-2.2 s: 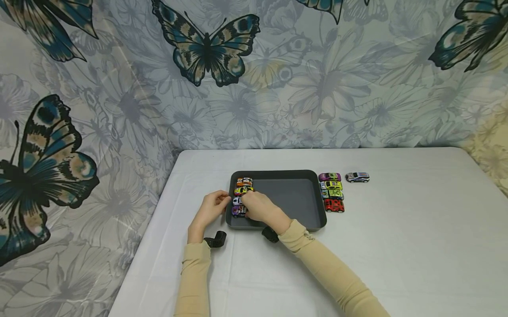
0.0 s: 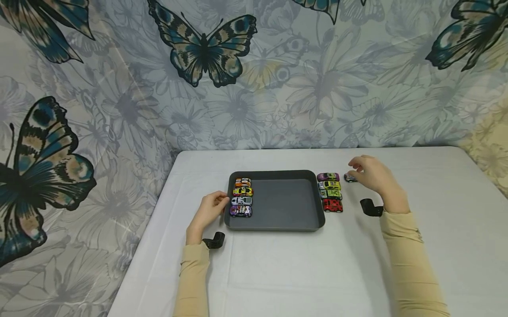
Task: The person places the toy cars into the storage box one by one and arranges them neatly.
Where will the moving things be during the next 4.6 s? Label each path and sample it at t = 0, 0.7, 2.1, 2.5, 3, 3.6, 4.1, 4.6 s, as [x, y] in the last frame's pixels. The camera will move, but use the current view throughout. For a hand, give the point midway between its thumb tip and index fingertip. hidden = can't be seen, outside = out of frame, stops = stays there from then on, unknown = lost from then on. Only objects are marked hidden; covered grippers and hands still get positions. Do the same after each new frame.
silver toy car: [351, 178] [356, 176] [358, 174] [350, 163] [316, 173] [271, 201] [251, 212] [241, 219]
right hand: [357, 170] [369, 175] [373, 175] [363, 166] [329, 175] [283, 201] [264, 213] [254, 219]

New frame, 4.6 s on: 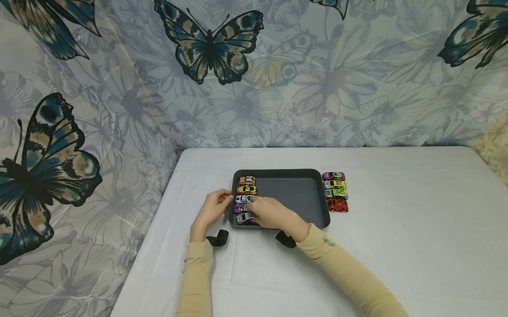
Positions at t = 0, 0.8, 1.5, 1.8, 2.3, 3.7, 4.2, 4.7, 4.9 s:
right hand: [258, 218] [255, 222] [255, 222] [254, 217] [282, 203] [348, 205] stops

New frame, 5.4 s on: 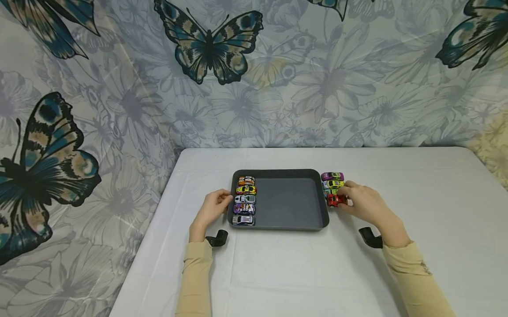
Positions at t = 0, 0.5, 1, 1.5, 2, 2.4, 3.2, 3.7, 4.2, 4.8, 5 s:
red toy car: [337, 200] [328, 187] [301, 181] [285, 181] [275, 180] [270, 181] stops
right hand: [347, 202] [336, 189] [311, 183] [293, 183] [282, 182] [279, 182] [277, 182] [276, 181] [276, 181] [280, 179] [286, 178]

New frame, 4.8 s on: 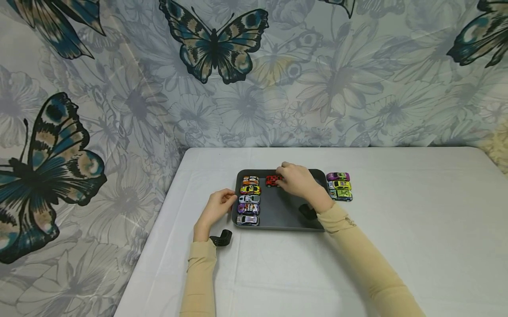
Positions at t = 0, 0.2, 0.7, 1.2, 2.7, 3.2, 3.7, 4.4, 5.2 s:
green and silver toy car: [341, 194] [341, 194] [341, 194] [341, 194] [341, 194] [341, 194] [341, 190] [333, 179] [301, 179]
right hand: [284, 179] [291, 179] [334, 178] [352, 190] [352, 196] [352, 196] [356, 193] [346, 182] [313, 182]

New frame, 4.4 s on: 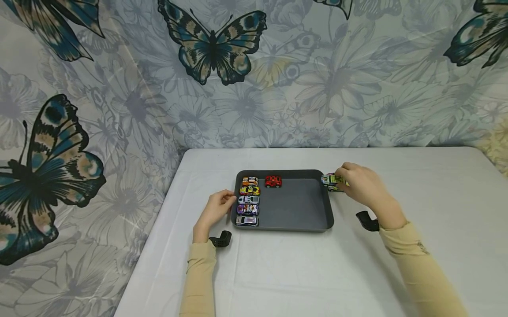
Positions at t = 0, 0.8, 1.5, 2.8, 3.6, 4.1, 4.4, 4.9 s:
green and silver toy car: [332, 180] [300, 179] [279, 185] [272, 191] stops
right hand: [345, 182] [312, 182] [290, 188] [284, 194] [286, 188] [321, 174] [337, 177] [348, 184]

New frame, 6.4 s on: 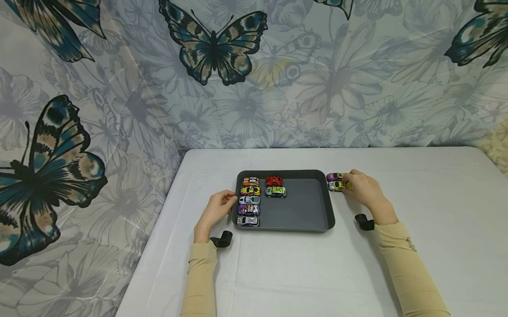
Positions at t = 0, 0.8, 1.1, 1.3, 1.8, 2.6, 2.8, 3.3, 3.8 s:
lime yellow toy car: [340, 186] [339, 178] [330, 178] [322, 179] [303, 185] [281, 194] [278, 196] [274, 199] [273, 201]
right hand: [353, 187] [352, 182] [341, 181] [334, 182] [314, 188] [293, 197] [291, 198] [287, 200] [287, 202]

